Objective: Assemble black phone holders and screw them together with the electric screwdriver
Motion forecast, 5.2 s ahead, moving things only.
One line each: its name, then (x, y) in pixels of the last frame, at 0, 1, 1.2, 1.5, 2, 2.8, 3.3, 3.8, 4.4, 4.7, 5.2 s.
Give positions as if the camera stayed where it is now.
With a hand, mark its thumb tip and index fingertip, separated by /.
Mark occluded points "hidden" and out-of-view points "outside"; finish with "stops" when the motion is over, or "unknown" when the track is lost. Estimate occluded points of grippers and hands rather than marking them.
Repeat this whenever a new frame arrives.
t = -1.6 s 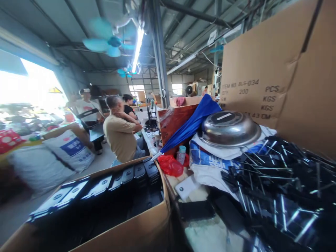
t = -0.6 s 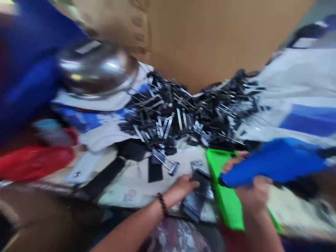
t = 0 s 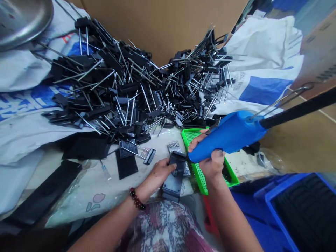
blue electric screwdriver: (228, 136) (229, 137) (233, 136) (231, 135) (228, 134) (230, 137) (227, 133) (230, 137) (229, 139) (231, 139) (240, 138)
right hand: (216, 148)/(203, 134) (214, 151)/(202, 136) (220, 152)/(204, 133) (217, 151)/(202, 135) (216, 148)/(201, 133) (215, 153)/(201, 137) (214, 149)/(199, 134) (215, 154)/(201, 136) (215, 156)/(200, 138) (215, 157)/(200, 139) (222, 155)/(206, 134)

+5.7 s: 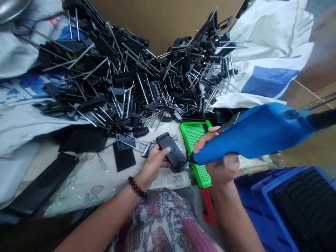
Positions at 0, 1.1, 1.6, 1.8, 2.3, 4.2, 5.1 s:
blue electric screwdriver: (253, 133) (236, 139) (234, 139) (234, 136) (241, 133) (226, 160) (246, 148)
right hand: (232, 155)/(211, 130) (219, 154)/(207, 133) (215, 154)/(205, 134) (216, 153)/(204, 132) (227, 153)/(207, 129) (205, 176)/(192, 151) (240, 173)/(206, 140)

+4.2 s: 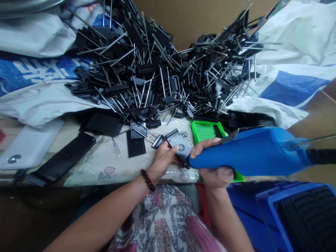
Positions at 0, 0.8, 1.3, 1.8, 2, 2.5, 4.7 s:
blue electric screwdriver: hidden hidden hidden (295, 104) (317, 98) hidden (197, 124)
black phone holder: (181, 148) (183, 149) (177, 148) (170, 146) (177, 153) (182, 141) hidden
small thin hand screwdriver: (117, 148) (117, 148) (117, 148) (117, 148) (117, 148) (117, 148) (124, 145)
right hand: (224, 169)/(209, 145) (262, 168)/(225, 136) unknown

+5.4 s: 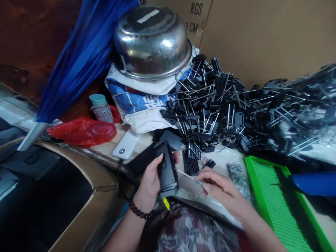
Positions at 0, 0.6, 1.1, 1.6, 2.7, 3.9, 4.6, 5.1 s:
black phone holder: (166, 169) (181, 167) (189, 173) (195, 172) (203, 164) (199, 176) (200, 179) (207, 183)
small thin hand screwdriver: (192, 178) (204, 185) (213, 191) (209, 194) (215, 181) (228, 179) (234, 178) (227, 186)
left hand: (165, 156)/(172, 152) (176, 149)/(195, 157) (189, 152)/(204, 164) (193, 152)/(208, 163) (192, 152)/(202, 147) (197, 162)/(216, 173) (199, 165)/(218, 178) (204, 166)/(223, 184)
right hand: (202, 181)/(194, 179) (223, 196)/(209, 185) (235, 199)/(216, 189) (215, 197)/(202, 197) (217, 174)/(211, 173) (243, 188)/(229, 179) (253, 185)/(238, 175) (251, 192)/(233, 182)

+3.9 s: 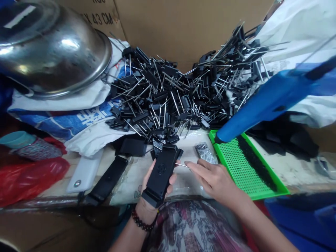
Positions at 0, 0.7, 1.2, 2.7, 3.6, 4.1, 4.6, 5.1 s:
black phone holder: (161, 174) (161, 177) (168, 178) (161, 168) (159, 164) (158, 162) (159, 168) (164, 165)
small thin hand screwdriver: (185, 166) (189, 162) (182, 175) (178, 187) (178, 181) (174, 180) (176, 185) (182, 178)
left hand: (158, 161)/(176, 163) (160, 163)/(178, 168) (164, 162)/(181, 173) (155, 156)/(172, 159) (154, 155)/(173, 159) (155, 155)/(172, 156) (159, 157)/(173, 157) (159, 156)/(167, 153)
right hand: (196, 170)/(187, 165) (202, 164)/(191, 158) (200, 171)/(187, 167) (184, 188)/(179, 194) (184, 182)/(178, 183) (178, 182)/(172, 190) (181, 185)/(177, 193) (186, 177)/(189, 187)

